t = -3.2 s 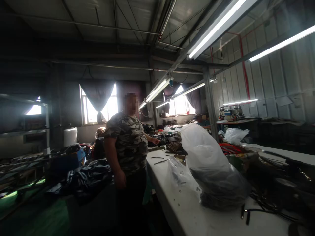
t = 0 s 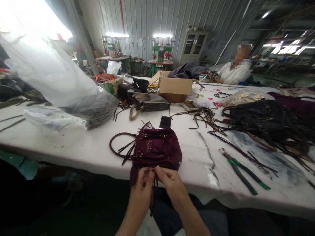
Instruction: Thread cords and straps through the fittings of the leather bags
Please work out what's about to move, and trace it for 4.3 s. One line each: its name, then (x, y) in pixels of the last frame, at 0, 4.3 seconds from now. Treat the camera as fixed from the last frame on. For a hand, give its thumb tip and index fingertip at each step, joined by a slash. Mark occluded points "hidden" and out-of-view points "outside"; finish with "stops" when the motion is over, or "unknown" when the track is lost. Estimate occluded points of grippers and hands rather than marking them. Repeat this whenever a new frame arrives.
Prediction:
burgundy leather cord: (154, 185) (190, 185)
left hand: (152, 171)/(154, 174) (153, 177)/(153, 172)
right hand: (158, 167)/(152, 176) (194, 189)/(191, 184)

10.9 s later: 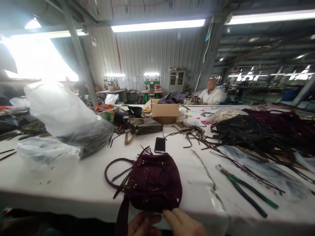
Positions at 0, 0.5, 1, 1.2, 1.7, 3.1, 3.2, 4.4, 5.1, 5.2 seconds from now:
burgundy leather cord: hidden hidden hidden hidden hidden outside outside outside (149, 235) (148, 233)

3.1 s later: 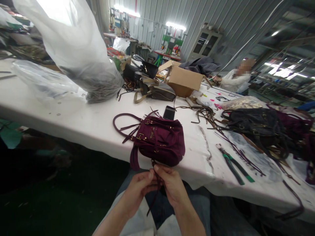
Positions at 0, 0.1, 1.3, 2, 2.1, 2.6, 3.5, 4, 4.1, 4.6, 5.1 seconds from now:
burgundy leather cord: (157, 185) (157, 184) (156, 180) (152, 175) (152, 174) (148, 171) (149, 175) stops
left hand: (153, 174)/(161, 178) (156, 175)/(162, 178) (152, 178)/(156, 179) (152, 179)/(156, 177) (151, 178)/(156, 174) (144, 182)/(151, 174) (144, 177)/(148, 175) (146, 177)/(148, 176) (146, 175)/(147, 176) (146, 173)/(144, 176) (147, 173)/(149, 175)
right hand: (155, 166)/(153, 171) (155, 166)/(152, 169) (160, 190)/(157, 187) (157, 177)/(155, 172) (155, 177)/(154, 173) (150, 171)/(145, 170) (151, 177)/(145, 176) (150, 175)/(148, 179) stops

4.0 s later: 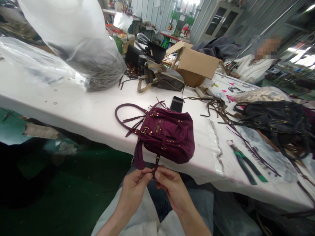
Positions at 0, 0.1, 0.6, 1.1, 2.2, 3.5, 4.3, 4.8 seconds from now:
left hand: (152, 173)/(153, 172) (151, 171)/(152, 172) (152, 169)/(149, 171) (153, 169)/(154, 171) (154, 168)/(153, 169) (161, 174)/(163, 168) (160, 174)/(160, 181) (157, 179)/(155, 188)
right hand: (156, 173)/(153, 175) (156, 172)/(153, 175) (154, 173)/(152, 175) (154, 171)/(153, 173) (155, 170)/(155, 176) (160, 182)/(160, 183) (160, 174)/(159, 167) (152, 162)/(150, 158)

